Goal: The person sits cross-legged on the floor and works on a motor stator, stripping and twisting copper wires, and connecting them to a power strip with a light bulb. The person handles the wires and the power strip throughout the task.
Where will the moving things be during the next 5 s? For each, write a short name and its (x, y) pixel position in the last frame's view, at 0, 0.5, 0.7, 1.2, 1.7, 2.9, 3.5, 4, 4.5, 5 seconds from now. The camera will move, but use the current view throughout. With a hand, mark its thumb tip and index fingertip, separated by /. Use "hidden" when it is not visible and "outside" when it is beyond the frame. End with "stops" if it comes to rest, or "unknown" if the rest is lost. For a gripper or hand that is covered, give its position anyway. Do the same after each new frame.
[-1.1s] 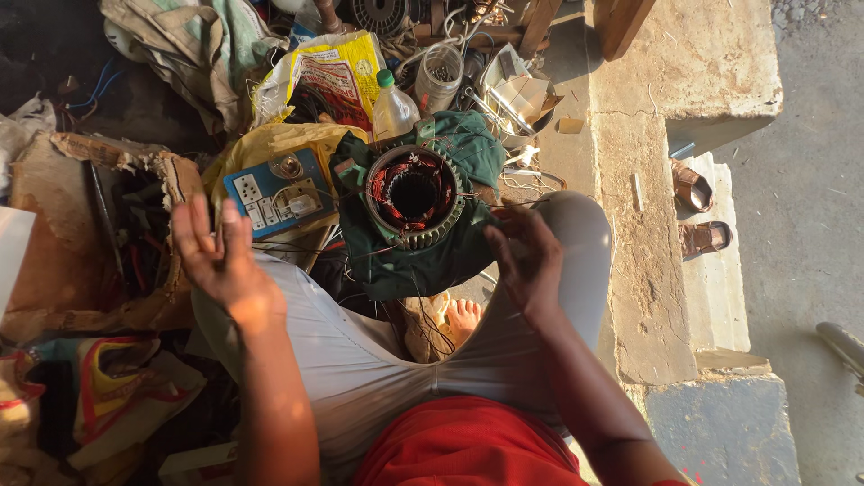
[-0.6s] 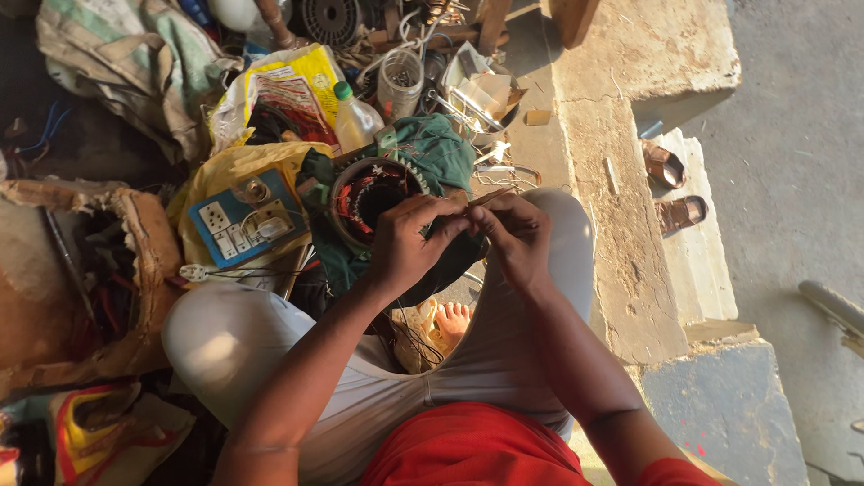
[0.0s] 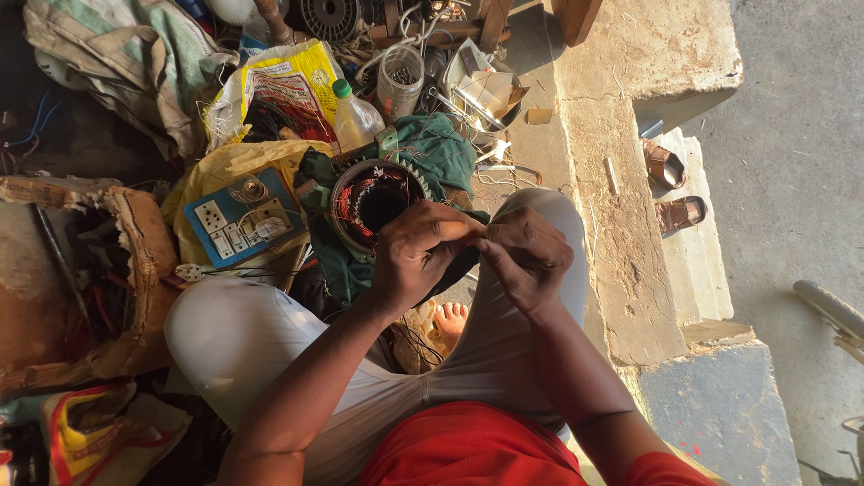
thin pale insulation sleeve: hidden hidden hidden hidden (376, 210) (362, 194) (370, 186) (353, 174) (359, 175) (350, 184)
thin copper lead wire: (475, 232) (482, 234) (456, 212) (402, 183) (386, 217) (380, 207) stops
left hand: (469, 239)/(472, 228) (467, 237)/(474, 228) (451, 218)/(455, 210) (395, 196)/(387, 190) (364, 201)/(362, 185) (334, 177)/(357, 175) (350, 176)/(368, 169) (365, 186)/(361, 183) (362, 190)/(376, 178) (368, 189)/(367, 181)
right hand: (478, 241)/(484, 233) (517, 243)/(511, 240) (651, 219)/(645, 223) (516, 246)/(515, 238) (387, 222)/(388, 210) (383, 213)/(381, 208) (389, 208)/(388, 209) stops

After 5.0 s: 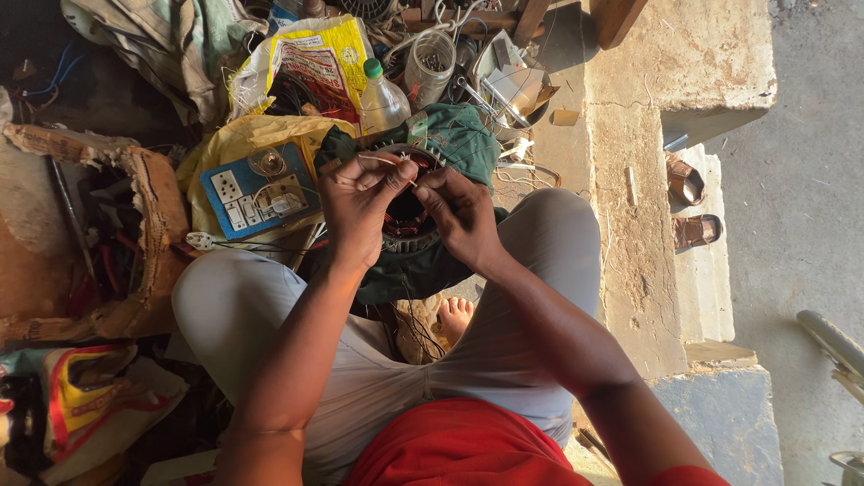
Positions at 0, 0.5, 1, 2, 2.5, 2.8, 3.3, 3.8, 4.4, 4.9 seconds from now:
thin pale insulation sleeve: (386, 161) (396, 173) (385, 166) (412, 166) (342, 152) (390, 159) (283, 175) (390, 222) (468, 255) (504, 205)
thin copper lead wire: (414, 186) (416, 188) (418, 186) (415, 184) (414, 182) (420, 186) (462, 197) (470, 196) stops
left hand: (406, 166)/(404, 160) (399, 165)/(411, 157) (402, 166)/(393, 160) (416, 179)/(429, 159) (372, 156)/(364, 151) (407, 176)/(406, 154) (329, 183)/(323, 158) (468, 312)/(465, 307) (466, 268)/(473, 260) (459, 220)/(419, 166)
right hand: (421, 191)/(420, 193) (423, 192)/(421, 193) (426, 193)/(425, 194) (428, 191)/(423, 189) (430, 192)/(426, 193) (430, 192)/(426, 189) (473, 181)/(472, 181) (568, 160)/(559, 164) (477, 259)/(473, 249) (490, 217)/(496, 210)

